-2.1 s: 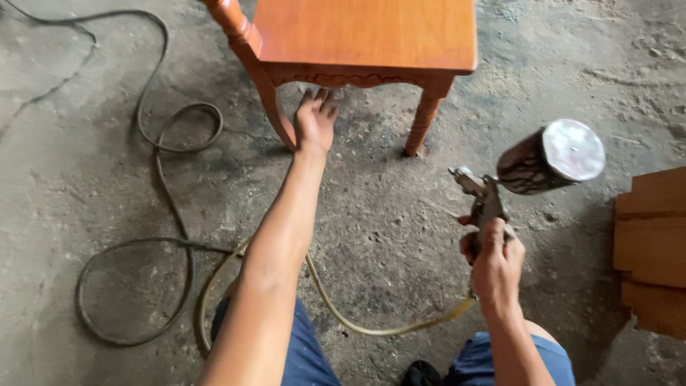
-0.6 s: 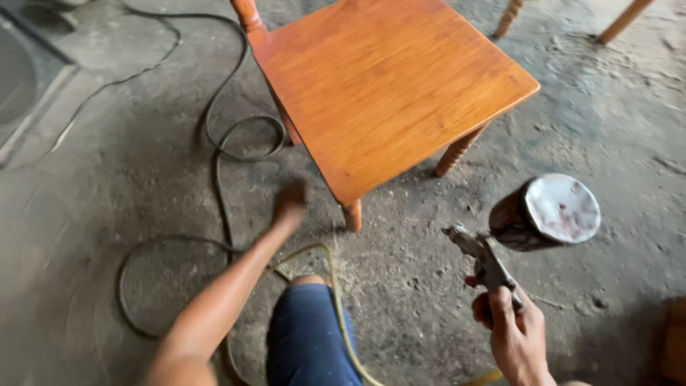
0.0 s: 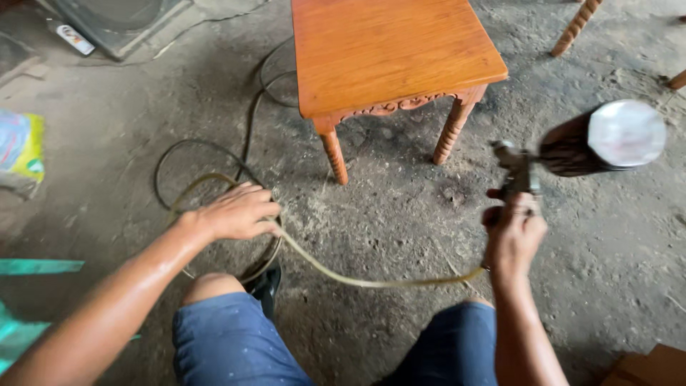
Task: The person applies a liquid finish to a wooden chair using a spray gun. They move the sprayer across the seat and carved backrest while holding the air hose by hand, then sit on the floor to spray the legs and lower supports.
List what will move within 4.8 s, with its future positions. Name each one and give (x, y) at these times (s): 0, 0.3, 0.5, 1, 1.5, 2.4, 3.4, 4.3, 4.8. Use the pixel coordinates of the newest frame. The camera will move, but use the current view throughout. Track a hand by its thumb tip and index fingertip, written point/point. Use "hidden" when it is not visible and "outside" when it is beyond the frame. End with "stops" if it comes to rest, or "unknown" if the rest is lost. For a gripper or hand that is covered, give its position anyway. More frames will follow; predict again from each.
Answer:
metal spray gun with cup: (531, 166) (477, 148) (471, 135) (492, 43) outside (488, 133) (516, 179) (378, 211) (530, 184)
long yellowish air hose: (281, 227) (325, 211) (340, 190) (337, 202) (316, 218) (330, 212) (335, 211) (316, 181) (341, 189)
left hand: (277, 238)/(264, 222) (330, 213)/(317, 209) (348, 190)/(334, 186) (361, 219)/(337, 207) (340, 209)/(309, 216) (339, 227)/(339, 221) (342, 233)/(343, 225) (318, 187)/(315, 185) (353, 201)/(348, 194)
right hand: (526, 192)/(500, 193) (467, 176)/(455, 175) (458, 164)/(451, 159) (488, 69)/(463, 77) (481, 9)/(448, 37) (468, 163)/(459, 165) (492, 203)/(491, 212) (373, 239)/(385, 231) (516, 210)/(510, 215)

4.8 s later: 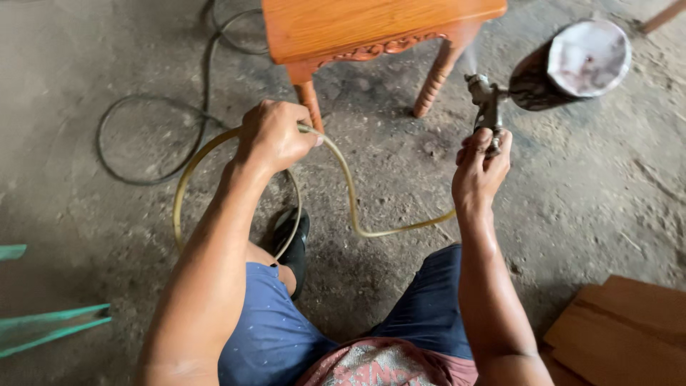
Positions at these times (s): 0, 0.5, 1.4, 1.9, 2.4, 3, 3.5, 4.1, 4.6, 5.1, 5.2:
metal spray gun with cup: (498, 99) (495, 118) (451, 102) (424, 113) (419, 79) (398, 45) (355, 37) (399, 94) (410, 81) (398, 120) (395, 124)
long yellowish air hose: (305, 129) (328, 123) (363, 142) (363, 157) (332, 141) (345, 113) (341, 95) (309, 145) (306, 144) (317, 147) (321, 150)
left hand: (319, 139)/(313, 132) (343, 133)/(334, 125) (367, 149)/(357, 145) (365, 159)/(356, 153) (344, 153)/(334, 145) (346, 121)/(338, 112) (344, 102)/(336, 91) (318, 152)/(307, 145) (315, 150)/(306, 142) (321, 155)/(312, 144) (325, 155)/(317, 145)
right hand: (484, 128)/(479, 134) (505, 131)/(469, 135) (437, 129)/(444, 127) (411, 129)/(417, 140) (438, 86)/(402, 103) (396, 52)/(383, 69) (368, 4)/(365, 31) (403, 93)/(387, 116) (428, 94)/(391, 110) (405, 126)/(383, 143) (401, 130)/(381, 146)

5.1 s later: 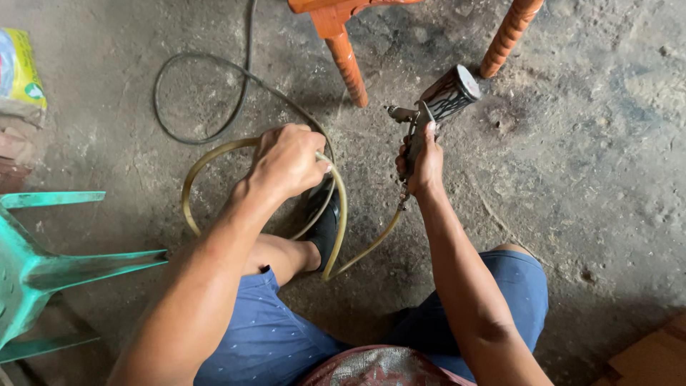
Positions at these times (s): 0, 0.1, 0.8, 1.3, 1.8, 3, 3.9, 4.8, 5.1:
metal spray gun with cup: (427, 116) (425, 118) (430, 58) (447, 70) (422, 144) (582, 82) (534, 70) (335, 140) (329, 134)
long yellowish air hose: (322, 158) (326, 160) (323, 147) (333, 154) (339, 184) (338, 176) (337, 182) (272, 167) (276, 114)
left hand: (326, 166)/(316, 154) (330, 165)/(323, 155) (333, 156)/(320, 151) (335, 159)/(325, 154) (336, 184)/(330, 178) (340, 189)/(334, 181) (330, 188)/(330, 189) (260, 146)/(255, 138) (291, 118)/(271, 110)
right hand: (435, 123)/(409, 141) (431, 126)/(409, 144) (447, 61)/(424, 82) (449, 89)/(423, 103) (407, 176)/(419, 160) (581, 110)/(537, 105) (507, 107)/(489, 114) (330, 166)/(343, 161) (316, 157)/(337, 155)

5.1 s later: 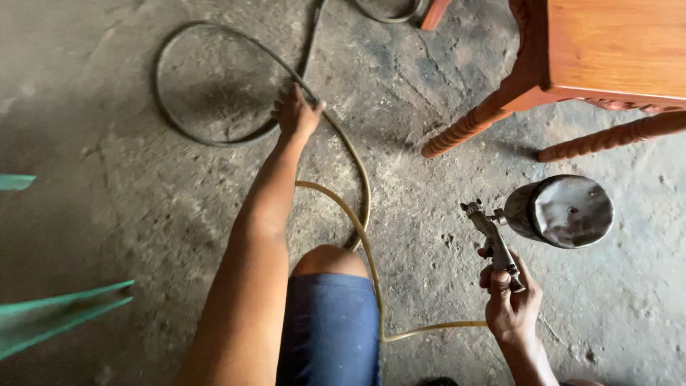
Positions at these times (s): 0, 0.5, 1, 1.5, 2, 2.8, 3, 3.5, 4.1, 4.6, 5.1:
orange wooden chair: (606, 54) (606, 54) (606, 54) outside outside outside stops
metal spray gun with cup: (502, 225) (524, 245) (643, 329) outside outside outside outside outside (405, 226) (647, 116) (498, 194)
long yellowish air hose: (311, 99) (248, 127) (331, 289) (331, 289) (331, 289) (331, 289) (331, 289) outside (313, 329) (347, 316) (352, 324)
left hand: (323, 106)/(294, 83) (295, 94)/(270, 70) (476, 244)/(504, 204) (659, 140)/(669, 69) (554, 93)/(548, 65) (414, 213)/(414, 202) outside/(395, 356) outside (307, 331)/(299, 323) (339, 315)/(344, 306) (334, 321)/(343, 308)
right hand: (502, 270)/(490, 247) (519, 295)/(510, 260) (625, 380)/(594, 330) outside/(679, 374) outside/(660, 364) outside outside outside (410, 298)/(415, 245) (615, 171)/(585, 155) (492, 256)/(474, 216)

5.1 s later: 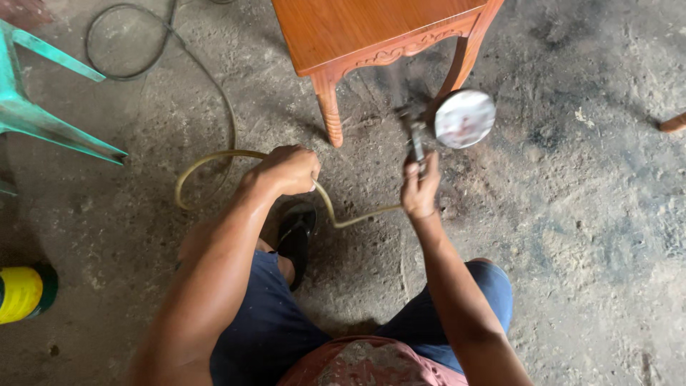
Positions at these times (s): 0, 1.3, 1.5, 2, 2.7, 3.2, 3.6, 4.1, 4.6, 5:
metal spray gun with cup: (427, 131) (408, 181) (407, 177) (380, 200) (430, 132) (404, 144) (468, 157) (514, 183) (490, 138) (481, 132)
long yellowish air hose: (315, 184) (319, 201) (318, 207) (322, 212) (326, 211) (321, 210) (339, 205) (346, 234) (414, 169) (449, 167)
left hand: (305, 184)/(313, 182) (312, 204)/(310, 195) (313, 209)/(310, 201) (314, 214)/(311, 207) (322, 212)/(320, 209) (316, 213)/(308, 208) (336, 208)/(333, 206) (347, 233)/(340, 231) (404, 173)/(395, 172) (439, 171)/(431, 168)
right hand: (414, 165)/(416, 158) (405, 213)/(415, 194) (400, 211)/(411, 188) (384, 217)/(393, 198) (447, 144)/(418, 161) (405, 141)/(398, 163) (464, 174)/(457, 180) (515, 198)/(499, 205) (494, 154)/(476, 168) (480, 148)/(465, 165)

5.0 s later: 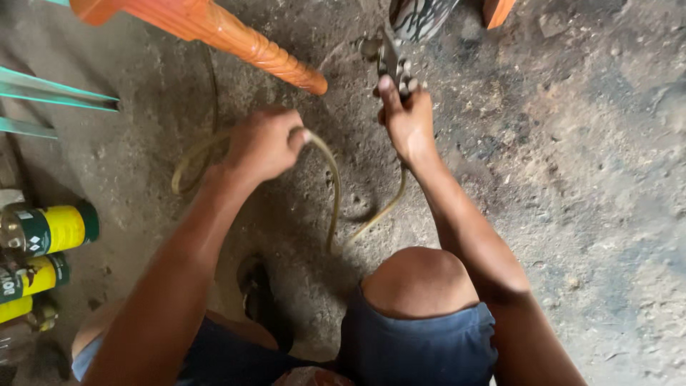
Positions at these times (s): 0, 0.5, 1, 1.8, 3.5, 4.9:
metal spray gun with cup: (394, 48) (453, 91) outside (481, 74) (372, 72) (364, 61)
long yellowish air hose: (304, 134) (313, 182) (257, 142) (276, 154) (334, 213) (237, 116)
left hand: (306, 135)/(294, 132) (318, 166)/(302, 171) (269, 151)/(259, 137) (274, 159)/(264, 153) (228, 220)/(231, 224) (238, 122)/(232, 114)
right hand: (383, 82)/(378, 103) (439, 136)/(443, 121) (594, 59)/(494, 37) (456, 97)/(449, 107) (374, 94)/(365, 73) (359, 42)/(353, 72)

